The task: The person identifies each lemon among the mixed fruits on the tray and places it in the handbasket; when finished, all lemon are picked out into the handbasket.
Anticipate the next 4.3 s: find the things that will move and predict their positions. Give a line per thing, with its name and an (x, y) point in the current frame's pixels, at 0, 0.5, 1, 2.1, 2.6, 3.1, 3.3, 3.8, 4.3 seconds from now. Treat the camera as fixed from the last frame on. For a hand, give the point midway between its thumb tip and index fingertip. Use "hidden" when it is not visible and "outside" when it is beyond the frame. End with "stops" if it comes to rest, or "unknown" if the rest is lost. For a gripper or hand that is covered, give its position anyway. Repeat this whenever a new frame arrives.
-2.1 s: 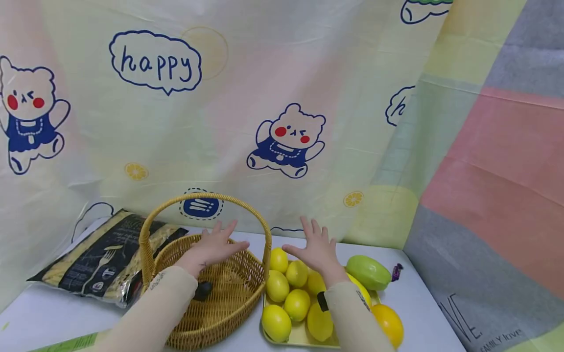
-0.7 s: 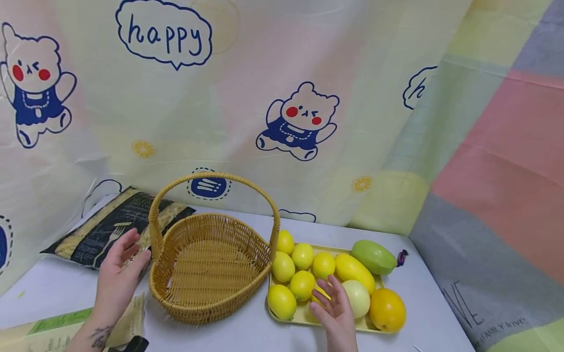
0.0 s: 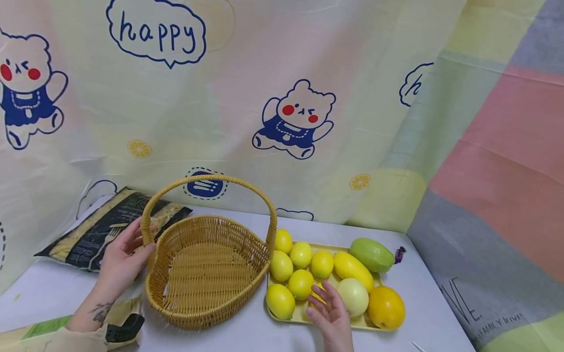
wicker basket with handle: (208, 264) (198, 277) stops
yellow lemon: (280, 301) (280, 301) (280, 300) (275, 279) (191, 303) (177, 324) (185, 326) stops
left hand: (167, 224) (155, 247) stops
right hand: (316, 281) (308, 282) (287, 281) (277, 265) (200, 290) (188, 298) (191, 292) (212, 285) (282, 271)

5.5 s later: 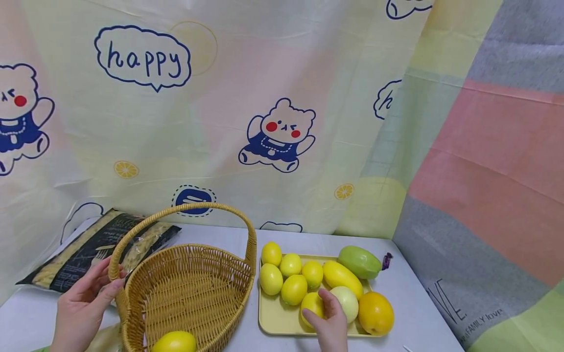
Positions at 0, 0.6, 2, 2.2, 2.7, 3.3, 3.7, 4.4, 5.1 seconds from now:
yellow lemon: (312, 310) (307, 312) (230, 280) (205, 302) (193, 323) (208, 317) stops
right hand: (314, 287) (307, 290) (231, 265) (209, 283) (200, 290) (228, 264) (288, 244) (308, 265) (293, 277)

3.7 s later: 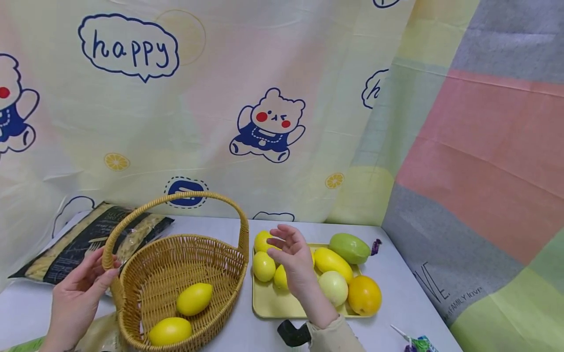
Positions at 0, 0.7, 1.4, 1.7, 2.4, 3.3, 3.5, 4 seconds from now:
yellow lemon: (283, 278) (283, 278) (284, 279) (284, 280) (275, 261) (206, 282) (197, 294) (200, 310)
right hand: (279, 232) (300, 253) (286, 265) (287, 266) (280, 248) (217, 269) (208, 280) (208, 281)

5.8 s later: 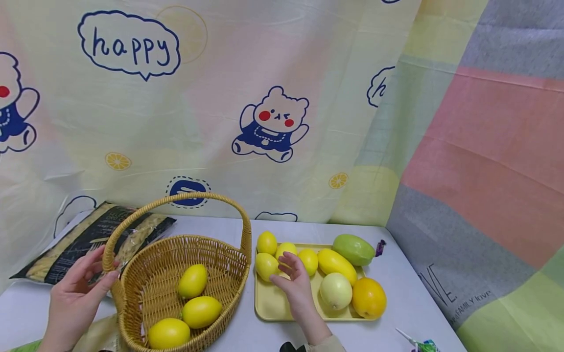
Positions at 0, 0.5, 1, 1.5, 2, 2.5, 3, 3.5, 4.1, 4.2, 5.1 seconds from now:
yellow lemon: (266, 267) (266, 267) (266, 266) (265, 266) (276, 258) (245, 268) (190, 293) (170, 305) stops
right hand: (282, 256) (278, 252) (271, 253) (270, 256) (281, 244) (255, 254) (204, 278) (201, 273) (241, 255) (254, 251) (312, 239)

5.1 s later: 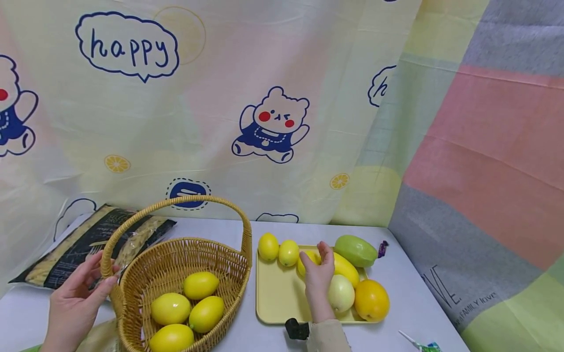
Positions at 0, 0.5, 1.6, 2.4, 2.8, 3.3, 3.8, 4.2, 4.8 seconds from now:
yellow lemon: (307, 264) (305, 265) (281, 253) (224, 287) (220, 278) stops
right hand: (313, 241) (308, 246) (282, 239) (235, 264) (241, 260) (257, 248) (297, 228) (297, 233) (290, 236)

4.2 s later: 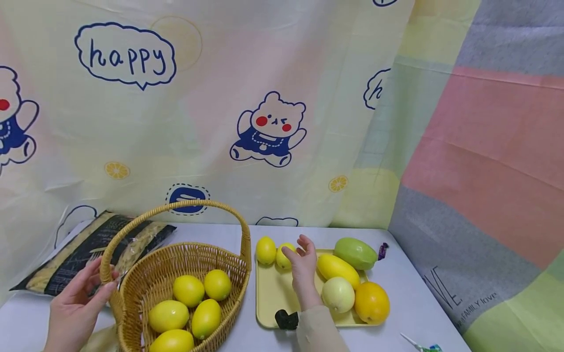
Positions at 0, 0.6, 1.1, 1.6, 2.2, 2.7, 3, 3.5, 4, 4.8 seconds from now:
yellow lemon: (285, 257) (286, 254) (285, 253) (291, 242) (278, 239) (235, 282) (208, 311) (193, 326) (185, 334) (187, 339)
right hand: (296, 235) (290, 239) (288, 241) (293, 232) (281, 227) (240, 269) (215, 295) (202, 309) (197, 314) (238, 262)

